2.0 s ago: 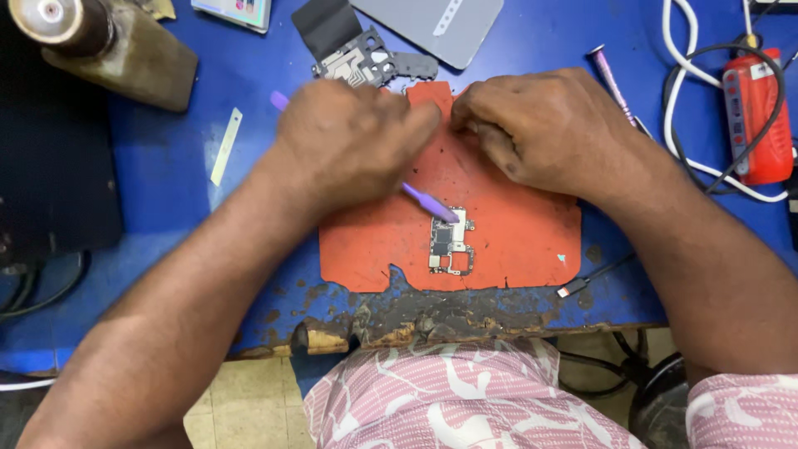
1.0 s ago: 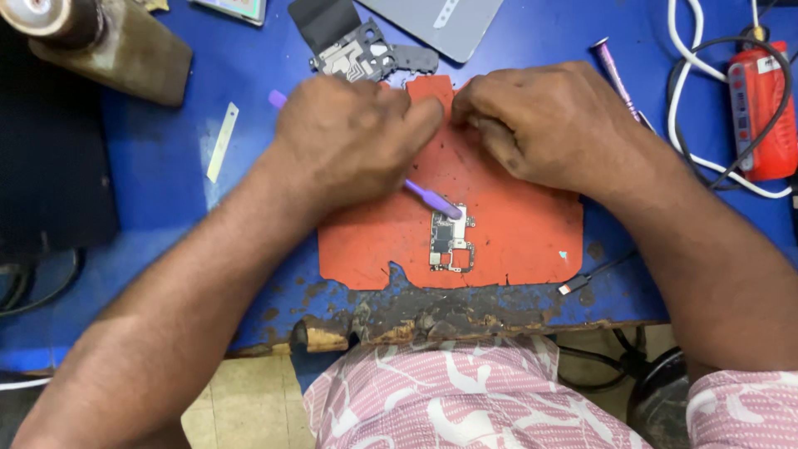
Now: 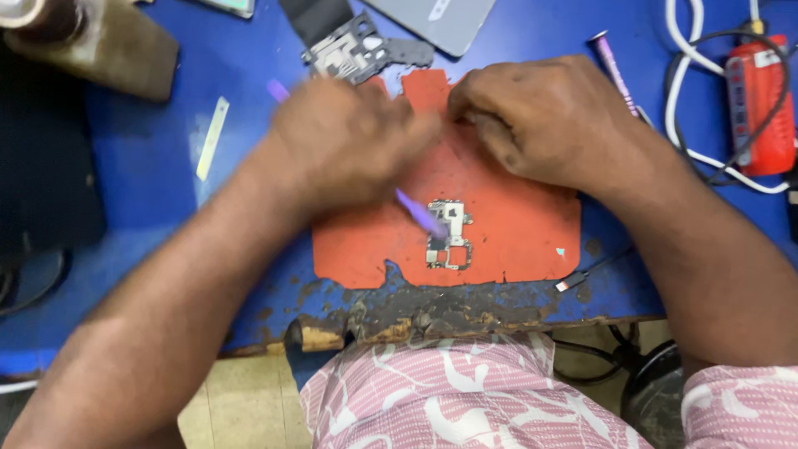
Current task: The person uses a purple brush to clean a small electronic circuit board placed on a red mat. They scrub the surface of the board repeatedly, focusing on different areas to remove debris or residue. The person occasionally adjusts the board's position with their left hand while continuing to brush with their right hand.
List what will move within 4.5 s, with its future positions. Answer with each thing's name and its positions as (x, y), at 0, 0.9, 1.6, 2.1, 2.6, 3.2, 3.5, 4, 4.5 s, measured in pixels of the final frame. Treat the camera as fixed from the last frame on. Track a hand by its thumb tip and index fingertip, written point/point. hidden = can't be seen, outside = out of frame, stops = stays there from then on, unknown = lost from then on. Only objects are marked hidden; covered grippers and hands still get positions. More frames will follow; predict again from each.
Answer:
purple toothbrush: (407, 202) (421, 229) (404, 204) (402, 198) (401, 205) (415, 220) (431, 232) (435, 231) (433, 222)
left hand: (419, 157)/(405, 131) (424, 184)/(418, 166) (408, 138)/(396, 132) (407, 133)/(394, 127) (408, 141)/(400, 133) (421, 170)/(411, 153) (435, 178)/(423, 169) (436, 182)/(428, 168) (431, 169)/(430, 152)

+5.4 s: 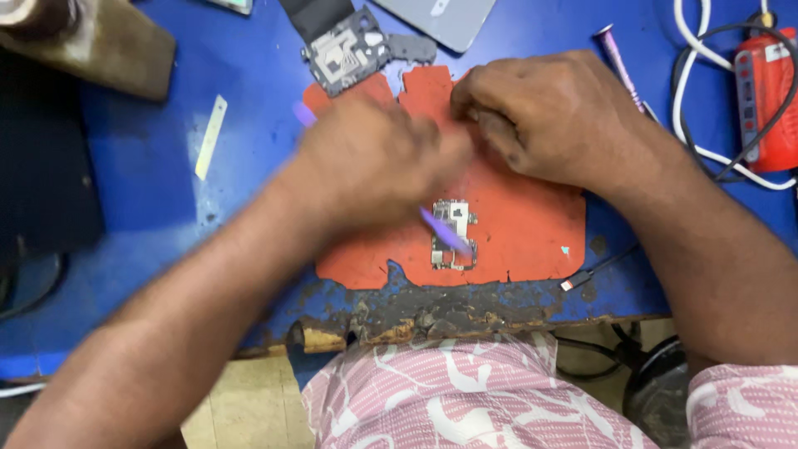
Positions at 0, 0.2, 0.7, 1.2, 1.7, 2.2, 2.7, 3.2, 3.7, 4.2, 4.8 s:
purple toothbrush: (430, 218) (438, 229) (423, 205) (412, 205) (419, 210) (433, 221) (443, 227) (430, 210) (415, 197) (417, 207) (427, 216)
left hand: (433, 167)/(426, 152) (436, 181)/(432, 162) (421, 147)/(413, 132) (413, 142)/(407, 128) (421, 156)/(411, 137) (427, 167)/(423, 151) (442, 165)/(425, 162) (423, 149)/(420, 138) (413, 132)/(403, 122) (416, 148)/(407, 133) (427, 162)/(418, 146)

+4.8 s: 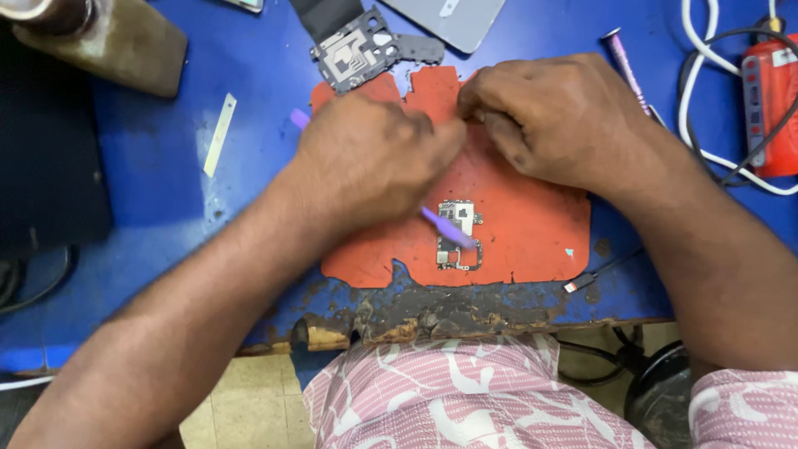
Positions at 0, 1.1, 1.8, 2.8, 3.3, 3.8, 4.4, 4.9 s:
purple toothbrush: (431, 216) (427, 197) (450, 207) (424, 202) (433, 221) (435, 241) (424, 236) (426, 239)
left hand: (432, 161)/(424, 145) (414, 131)/(407, 127) (442, 142)/(438, 133) (417, 141)/(402, 136) (433, 164)/(423, 152) (443, 180)/(429, 173) (429, 186)/(422, 168) (437, 179)/(432, 160)

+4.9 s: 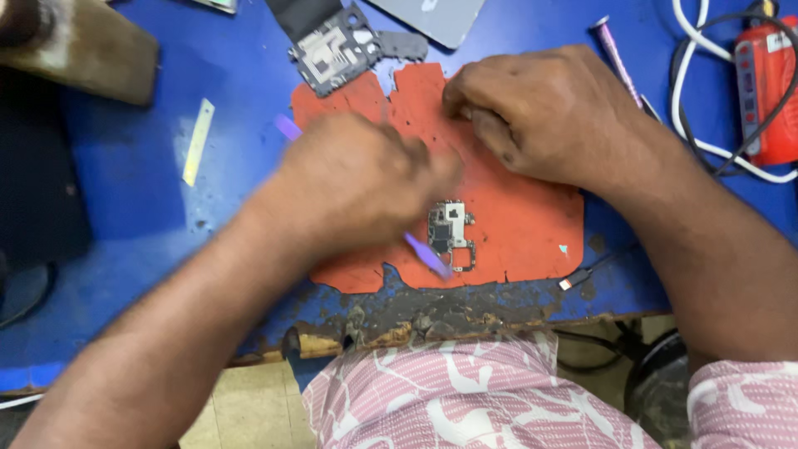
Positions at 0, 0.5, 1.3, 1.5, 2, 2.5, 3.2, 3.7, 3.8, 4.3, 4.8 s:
purple toothbrush: (414, 243) (423, 242) (424, 216) (413, 200) (407, 196) (421, 224) (397, 188) (416, 225) (402, 195) (424, 237) (415, 218)
left hand: (424, 182)/(418, 162) (428, 178)/(415, 170) (417, 151)/(409, 141) (403, 136)/(400, 124) (398, 124)/(390, 117) (420, 163)/(417, 146) (395, 121)/(381, 115) (418, 169)/(409, 155) (403, 127)/(388, 118) (429, 175)/(421, 163) (422, 158)/(417, 141)

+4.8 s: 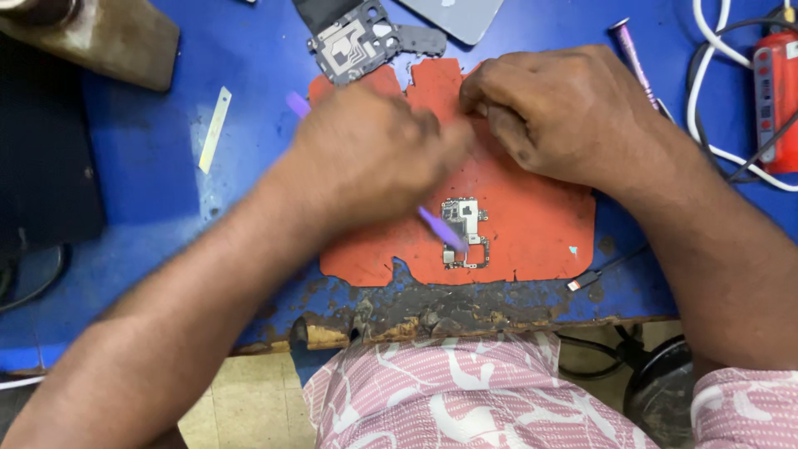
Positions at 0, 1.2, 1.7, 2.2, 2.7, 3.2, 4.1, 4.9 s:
purple toothbrush: (426, 216) (448, 226) (432, 196) (429, 199) (443, 235) (449, 241) (435, 200) (419, 189)
left hand: (436, 156)/(431, 140) (446, 167)/(444, 155) (433, 129)/(430, 117) (430, 141)/(424, 124) (441, 180)/(448, 152) (448, 186)/(440, 170) (433, 137)/(424, 126) (416, 120)/(403, 113)

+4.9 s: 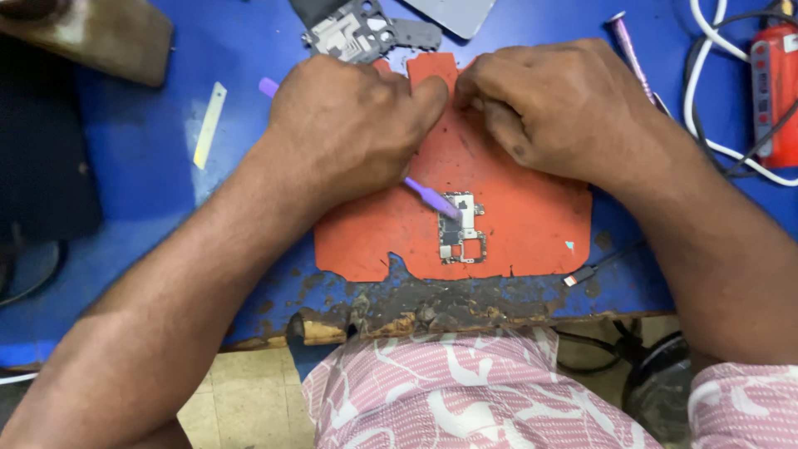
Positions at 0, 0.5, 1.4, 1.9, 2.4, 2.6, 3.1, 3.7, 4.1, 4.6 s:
purple toothbrush: (415, 186) (417, 193) (443, 198) (468, 207) (451, 187) (429, 179) (424, 170) (426, 185) (426, 162) (568, 117)
left hand: (412, 116)/(398, 109) (412, 120)/(402, 117) (437, 133)/(430, 123) (466, 142)/(460, 131) (435, 127)/(428, 120) (414, 110)/(406, 105) (411, 113)/(394, 109) (410, 119)/(406, 112) (389, 66)/(368, 78) (439, 96)/(431, 87)
right hand: (488, 104)/(471, 93) (485, 115)/(471, 101) (489, 117)/(477, 101) (484, 110)/(474, 96) (486, 109)/(478, 93) (496, 111)/(476, 106) (490, 115)/(472, 103) (490, 117)/(474, 107) (464, 138)/(459, 103) (504, 171)/(518, 131)

